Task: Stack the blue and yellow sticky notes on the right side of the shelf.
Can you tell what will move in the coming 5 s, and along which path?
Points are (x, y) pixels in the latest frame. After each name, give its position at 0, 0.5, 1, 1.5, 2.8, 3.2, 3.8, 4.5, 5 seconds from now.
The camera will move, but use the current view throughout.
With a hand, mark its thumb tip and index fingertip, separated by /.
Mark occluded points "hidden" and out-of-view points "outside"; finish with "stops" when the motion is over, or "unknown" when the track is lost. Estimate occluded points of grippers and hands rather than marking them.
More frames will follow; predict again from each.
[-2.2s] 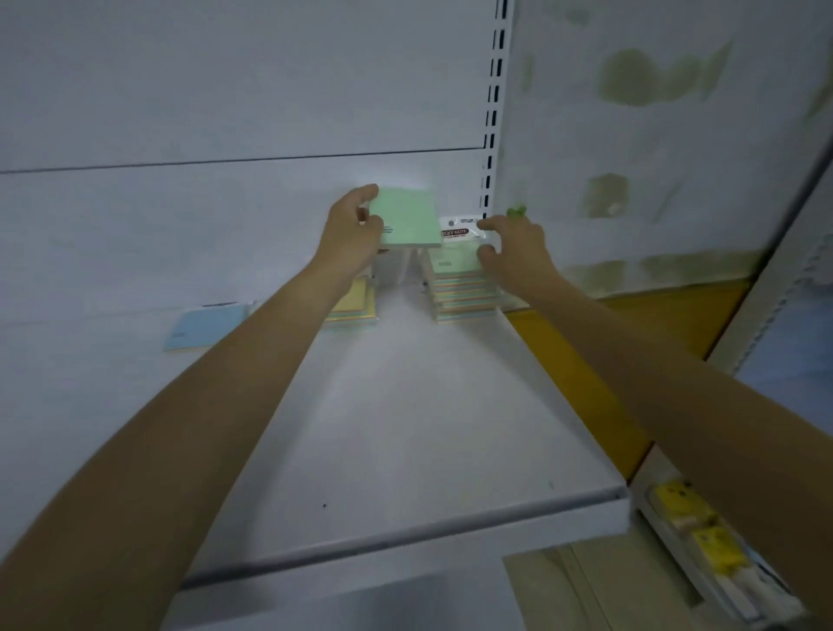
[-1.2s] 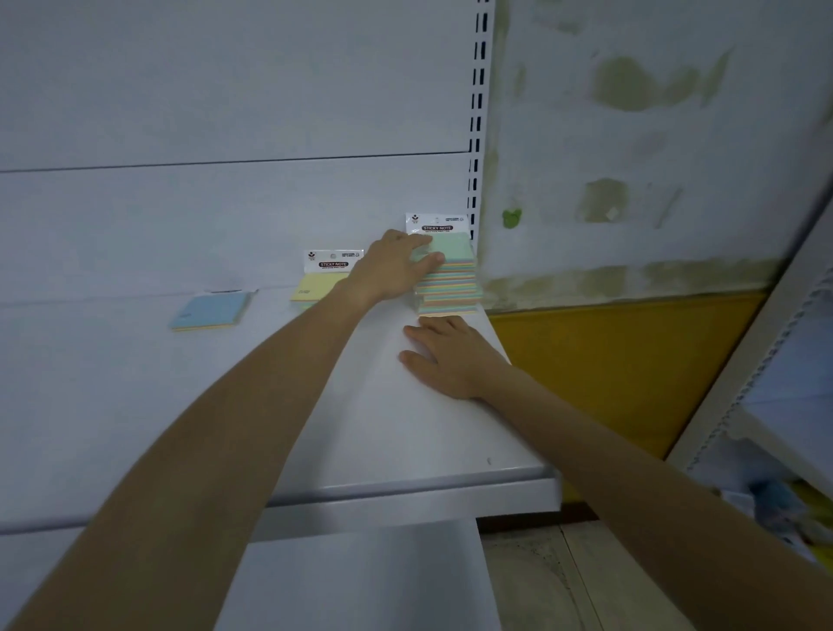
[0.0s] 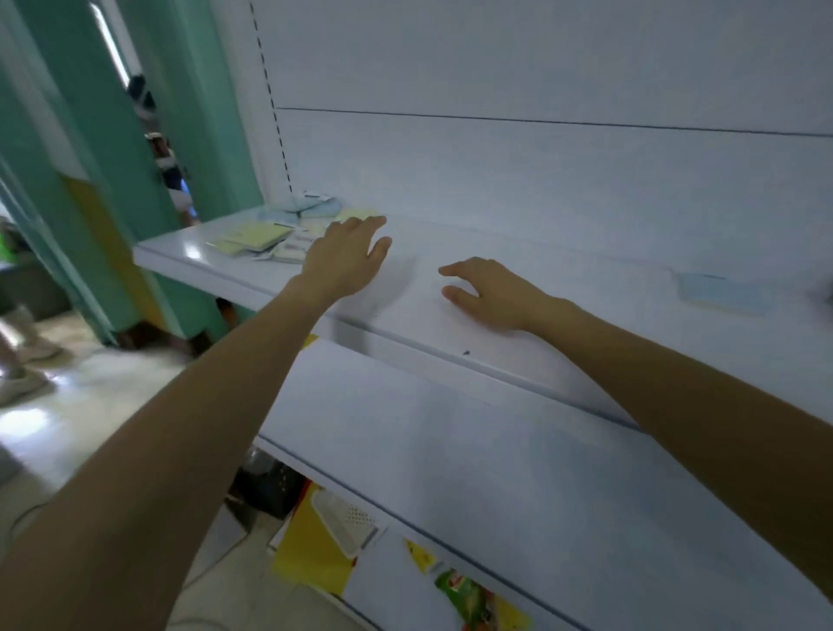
blue sticky note pack: (299, 203) (299, 203) (306, 204) (325, 196) (710, 278) (723, 289) (762, 297) (723, 286) (723, 286)
yellow sticky note pack: (358, 215) (358, 215) (361, 219) (386, 225) outside outside outside outside outside
left hand: (386, 238)/(381, 216) (265, 200)/(266, 187) (291, 198)/(285, 192) (304, 189)/(317, 173) (690, 276)/(683, 249) (716, 284)/(698, 264) (829, 307)/(786, 296) (776, 349)/(768, 323) (515, 276)/(518, 253)
right hand: (444, 289)/(439, 270) (350, 214)/(352, 205) (361, 220)/(368, 229) (374, 226)/(392, 207) outside outside outside outside (540, 241)/(538, 218)

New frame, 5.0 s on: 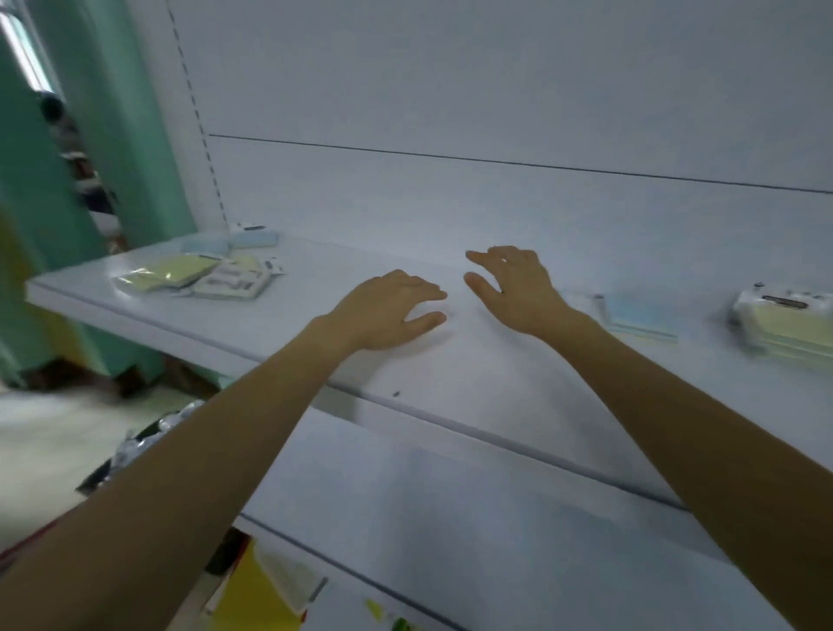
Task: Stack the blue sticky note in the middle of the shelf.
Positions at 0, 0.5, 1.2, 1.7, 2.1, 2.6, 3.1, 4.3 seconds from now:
blue sticky note pack: (206, 245) (206, 245) (216, 248) (211, 244) (198, 239) (245, 214) (412, 258) (645, 309)
blue sticky note pack: (254, 238) (254, 238) (250, 235) (264, 236) (268, 243) (317, 241) (503, 298) (686, 267)
left hand: (445, 311)/(450, 287) (188, 264)/(200, 255) (209, 245)/(199, 231) (203, 240)/(195, 227) (188, 239)/(190, 228) (233, 210)/(237, 195) (400, 250)/(402, 226) (627, 298)/(612, 296)
right hand: (470, 275)/(469, 251) (268, 271)/(281, 254) (249, 233)/(266, 223) (254, 241)/(278, 219) (279, 235)/(281, 235) (325, 251)/(335, 239) (518, 317)/(528, 295) (716, 296)/(717, 272)

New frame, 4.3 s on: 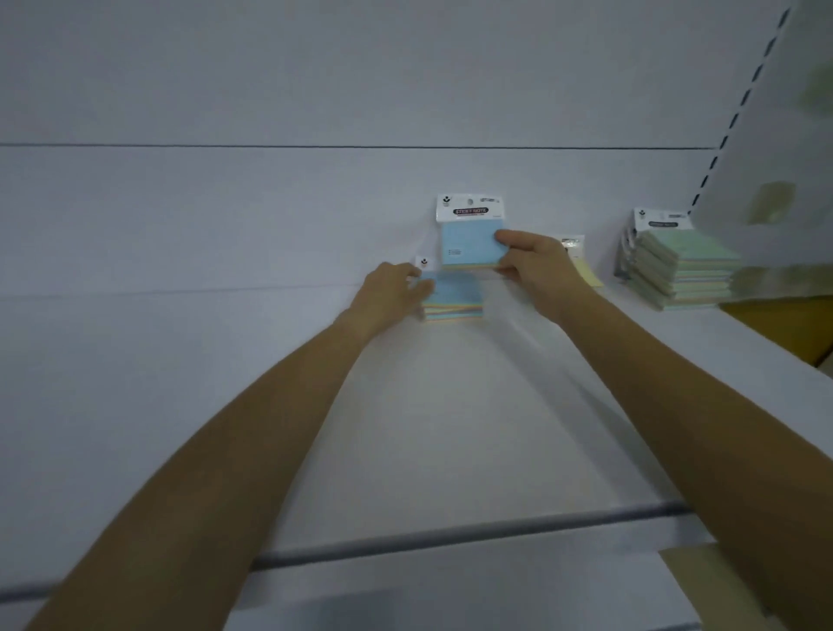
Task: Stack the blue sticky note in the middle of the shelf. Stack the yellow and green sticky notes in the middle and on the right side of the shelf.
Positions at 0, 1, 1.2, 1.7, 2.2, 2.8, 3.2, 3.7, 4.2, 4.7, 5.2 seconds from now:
blue sticky note pack: (472, 238) (447, 274) stops
yellow sticky note pack: outside outside outside outside outside outside outside outside (387, 306) (558, 255) (589, 262)
green sticky note pack: outside outside outside outside outside outside outside (173, 352) (548, 314) (707, 267) (740, 219)
left hand: (430, 283)/(417, 280) (376, 323)/(362, 301) (373, 319)/(357, 298) (45, 361)/(59, 325) outside outside outside outside (366, 314)/(356, 280) (545, 258)/(523, 235) (565, 261)/(545, 250)
right hand: (503, 263)/(498, 238) (461, 301)/(465, 269) (444, 291)/(451, 250) (115, 350)/(114, 302) outside outside outside (216, 325)/(227, 301) (580, 331)/(566, 288) (747, 290)/(737, 254) (766, 233)/(755, 210)

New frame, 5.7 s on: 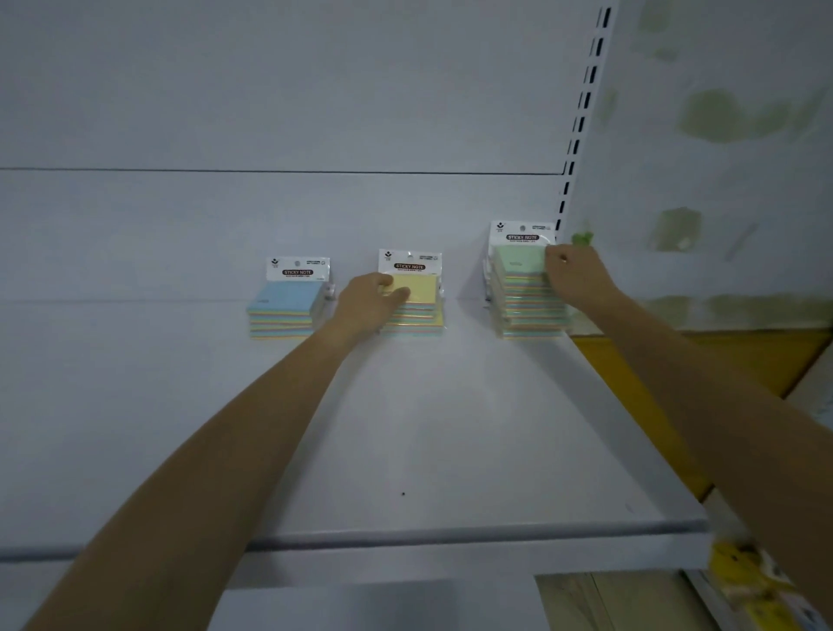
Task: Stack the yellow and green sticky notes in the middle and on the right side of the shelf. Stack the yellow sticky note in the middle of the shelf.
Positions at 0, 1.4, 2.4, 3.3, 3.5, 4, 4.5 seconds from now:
yellow sticky note pack: (413, 284) hidden hidden (432, 281) stops
yellow sticky note pack: outside outside outside outside outside (100, 329) (329, 290)
yellow sticky note pack: outside outside outside outside outside (294, 408) (463, 365)
left hand: (406, 289)/(389, 280) outside outside outside outside (87, 331)/(112, 295) (317, 288)/(316, 258)
right hand: (557, 258)/(559, 275) outside outside outside outside (286, 447)/(284, 384) (486, 395)/(473, 344)

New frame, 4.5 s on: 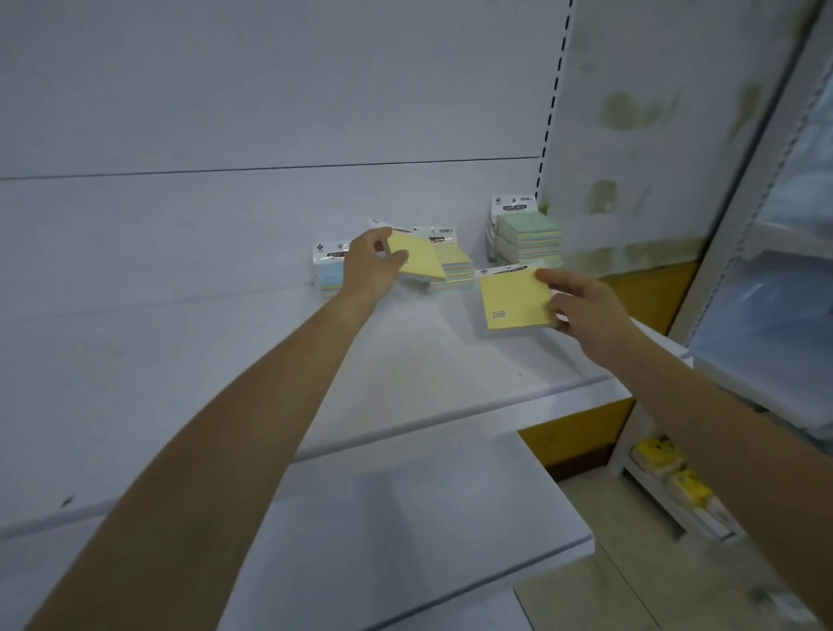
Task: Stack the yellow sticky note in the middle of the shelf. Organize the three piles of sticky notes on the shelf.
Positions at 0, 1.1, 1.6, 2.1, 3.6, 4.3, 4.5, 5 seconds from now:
yellow sticky note pack: (515, 297) (441, 238) (447, 244) stops
left hand: (404, 254)/(389, 232) (365, 253)/(359, 244) (332, 283)/(321, 264) (327, 299)/(316, 273) (325, 298)/(318, 273) (324, 285)/(318, 275) (331, 295)/(315, 275) (327, 301)/(315, 278)
right hand: (551, 305)/(531, 275) (468, 232)/(454, 220) (410, 250)/(392, 228) (372, 287)/(366, 271) (375, 289)/(363, 272) (374, 284)/(365, 270) (370, 295)/(363, 272) (372, 292)/(365, 272)

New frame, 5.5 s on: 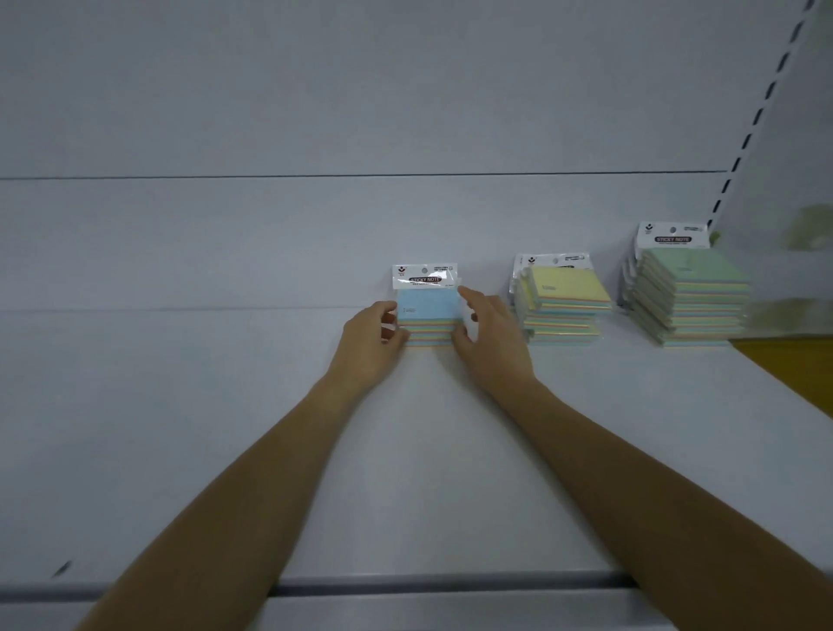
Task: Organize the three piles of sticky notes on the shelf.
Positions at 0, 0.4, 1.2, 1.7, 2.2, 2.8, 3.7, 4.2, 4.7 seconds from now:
blue sticky note pack: (427, 299) (405, 299) stops
left hand: (404, 328)/(394, 302) (487, 306)/(479, 271) (542, 337)/(538, 318) (534, 338)/(533, 319) (531, 340)/(528, 330) (552, 307)/(545, 303) (546, 311)/(532, 291) (543, 292)/(533, 283) (538, 329)/(517, 302)
right hand: (462, 323)/(460, 286) (580, 274)/(577, 233) (584, 334)/(583, 293) (592, 334)/(587, 288) (589, 333)/(598, 291) (591, 311)/(582, 296) (599, 311)/(589, 289) (599, 298)/(585, 284) (600, 324)/(583, 284)

